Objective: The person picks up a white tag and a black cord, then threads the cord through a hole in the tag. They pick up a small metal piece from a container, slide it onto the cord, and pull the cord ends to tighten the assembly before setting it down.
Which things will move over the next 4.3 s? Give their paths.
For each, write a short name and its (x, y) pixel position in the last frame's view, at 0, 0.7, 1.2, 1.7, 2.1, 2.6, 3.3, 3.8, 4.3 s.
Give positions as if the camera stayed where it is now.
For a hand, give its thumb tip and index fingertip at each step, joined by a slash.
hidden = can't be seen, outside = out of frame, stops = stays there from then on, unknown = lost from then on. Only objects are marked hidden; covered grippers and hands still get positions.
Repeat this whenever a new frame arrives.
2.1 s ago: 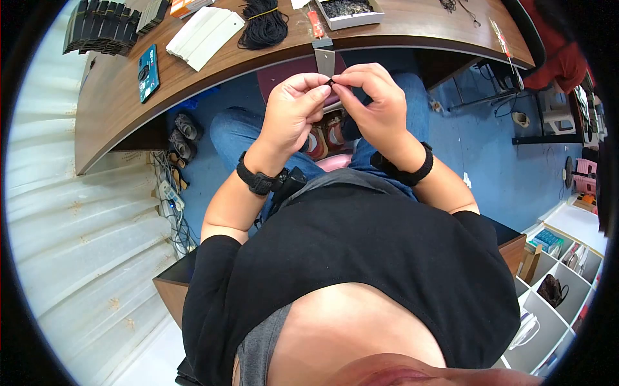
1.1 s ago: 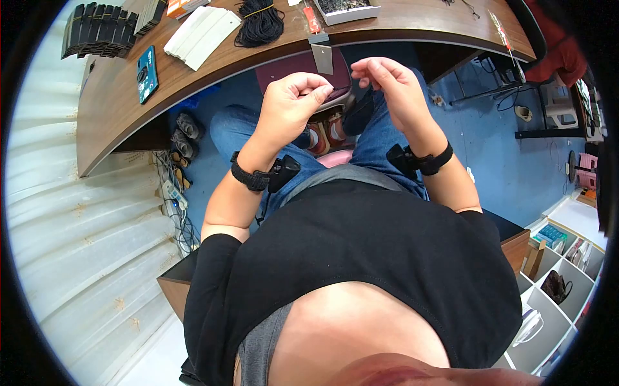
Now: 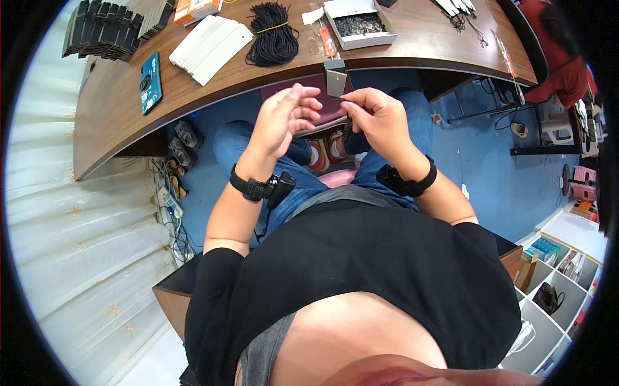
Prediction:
white paper tag: (336, 83) (336, 83) (331, 77) (330, 83) (331, 101) (329, 106) (338, 114) (342, 119) (345, 124)
black cord: (334, 98) (338, 78) (337, 84) (335, 86) (334, 91) (334, 96) (341, 102) (326, 117) (344, 111)
left hand: (298, 86)/(316, 93) (327, 85)/(328, 83) (339, 91)/(341, 91) (335, 94)/(339, 93) (330, 102)/(337, 103) (328, 109)/(333, 110) (322, 111)/(324, 114) (319, 113)/(333, 116) (346, 134)/(352, 119)
right hand: (343, 107)/(343, 102) (347, 80)/(347, 83) (346, 78)/(344, 68) (342, 84)/(343, 76) (338, 105)/(339, 97) (339, 83)/(338, 82) (358, 97)/(339, 91) (332, 126)/(325, 114) (350, 110)/(341, 116)

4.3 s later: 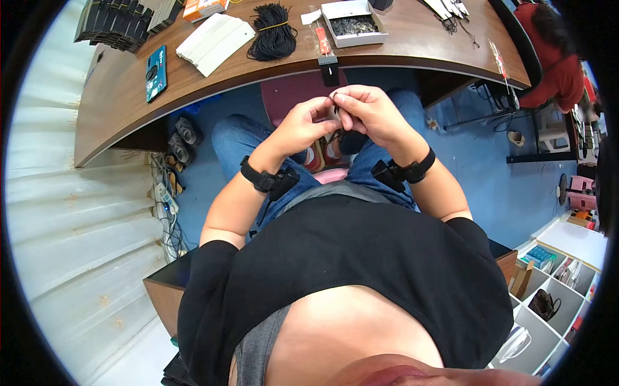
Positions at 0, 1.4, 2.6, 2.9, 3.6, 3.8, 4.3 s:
white paper tag: (336, 113) (400, 42) hidden hidden hidden hidden hidden
black cord: hidden hidden hidden hidden (301, 102) (304, 102) (308, 78)
left hand: (337, 123)/(343, 110) (213, 58)/(208, 52) (286, 83)/(292, 85) (283, 88)/(291, 92) (291, 78)/(306, 79) (295, 78)/(309, 80) (304, 79)/(310, 86)
right hand: (339, 98)/(331, 105) (407, 48)/(412, 33) (287, 59)/(290, 53) (283, 54)/(288, 52) (313, 139)/(317, 137) (314, 145)/(319, 141) (353, 48)/(356, 46)

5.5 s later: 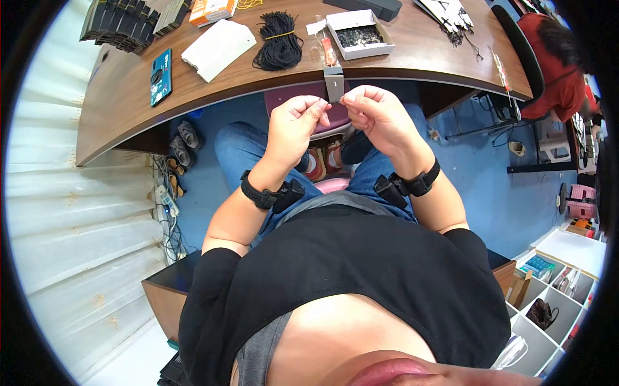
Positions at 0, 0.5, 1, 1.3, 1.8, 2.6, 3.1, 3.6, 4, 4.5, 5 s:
black cord: (329, 104) (330, 94) (329, 94) (330, 100) (332, 102) (335, 109) (332, 113) (337, 121) (337, 120) (338, 126) (337, 129)
small metal pin: (340, 100) (333, 100) (325, 102) hidden hidden hidden hidden hidden hidden hidden hidden
left hand: (321, 102)/(329, 106) (328, 105)/(332, 100) (326, 108)/(329, 108) (328, 111)/(332, 111) (327, 114)/(327, 115) (322, 112)/(321, 113) (320, 115)/(317, 115) (333, 115)/(337, 120) (331, 122)/(336, 123) (337, 125)/(337, 124) (334, 128)/(334, 122)
right hand: (348, 97)/(346, 102) (342, 98)/(340, 104) (331, 104)/(332, 98) (337, 96)/(334, 95) (339, 114)/(329, 91) (349, 111)/(353, 111) (345, 116)/(347, 111) (343, 130)/(344, 126) (346, 121)/(348, 117) (342, 125)/(346, 122) (341, 130)/(343, 130)

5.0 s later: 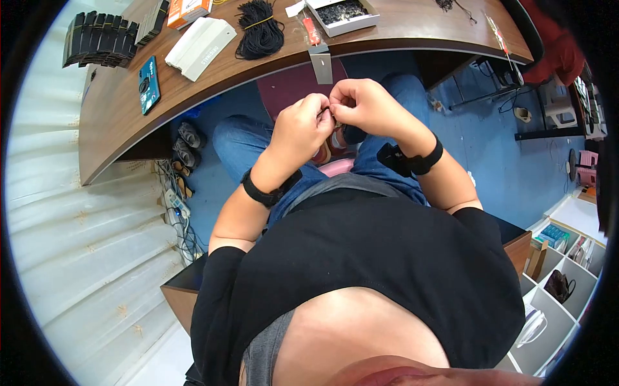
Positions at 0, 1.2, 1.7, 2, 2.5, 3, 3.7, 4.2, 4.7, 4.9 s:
black cord: (329, 109) (322, 100) (322, 88) (326, 91) (335, 99) (336, 100) (316, 89) (323, 82) (321, 69) (322, 65)
left hand: (326, 109)/(325, 103) (320, 100)/(322, 99) (318, 92)/(324, 91) (323, 95)/(326, 92) (326, 103)/(329, 99) (328, 102)/(331, 103) (309, 88)/(314, 87) (315, 79)/(319, 79) (311, 72)/(309, 69) (309, 70)/(310, 65)
right hand: (333, 110)/(335, 109) (327, 102)/(328, 96) (333, 97)/(331, 89) (335, 93)/(338, 89) (344, 97)/(344, 102) (333, 106)/(331, 94) (317, 98)/(315, 94) (325, 89)/(324, 91) (338, 70)/(339, 68) (338, 67)/(340, 66)

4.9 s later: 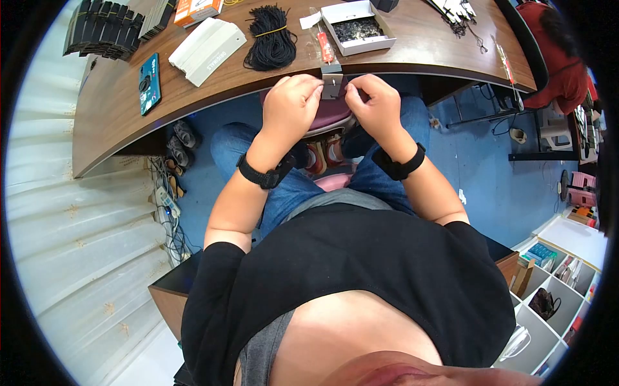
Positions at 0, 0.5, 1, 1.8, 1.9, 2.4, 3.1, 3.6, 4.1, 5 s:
white paper tag: (332, 87) (330, 82) (328, 87) (327, 101) (326, 114) (323, 117) (326, 119) (329, 120) (349, 122) hidden
black cord: (334, 85) (334, 87) (333, 89) (330, 99) (330, 101) (328, 108) (327, 119) (356, 107) hidden hidden
left hand: (320, 89)/(321, 84) (331, 95)/(335, 93) (333, 97)/(335, 95) (327, 112)/(334, 112) (327, 116)/(334, 116) (317, 122)/(320, 125) (319, 124)/(333, 121) (335, 134)/(330, 110) (347, 143)/(348, 100) (305, 127)/(301, 128)
right hand: (349, 89)/(351, 88) (343, 93)/(343, 80) (342, 89)/(337, 77) (336, 101)/(339, 96) (331, 122)/(335, 114) (355, 84)/(346, 87) (331, 124)/(331, 113) (392, 91)/(388, 80) (362, 115)/(367, 111) (330, 109)/(324, 107)

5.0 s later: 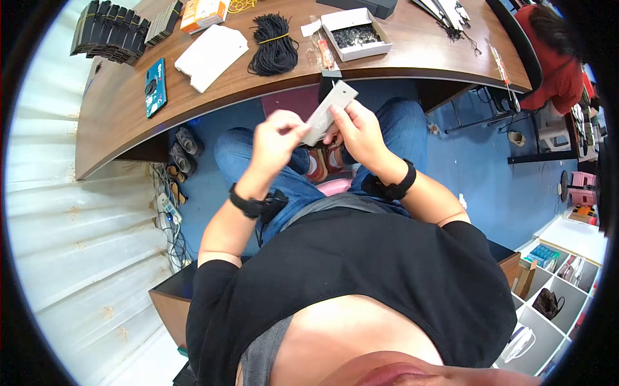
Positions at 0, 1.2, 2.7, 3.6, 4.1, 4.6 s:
white paper tag: (329, 113) hidden (333, 91) stops
black cord: hidden (281, 73) (327, 96) (335, 107) (336, 109) (332, 113)
small metal pin: hidden hidden hidden (350, 99) (353, 102) (342, 114)
left hand: (307, 130)/(303, 131) (280, 103)/(297, 105) (323, 110)/(333, 121) (325, 121)/(327, 125) stops
right hand: (331, 112)/(325, 110) (292, 81)/(297, 82) (354, 36)/(356, 36) (357, 96)/(354, 105) (363, 99)/(357, 106) (349, 112)/(343, 120)

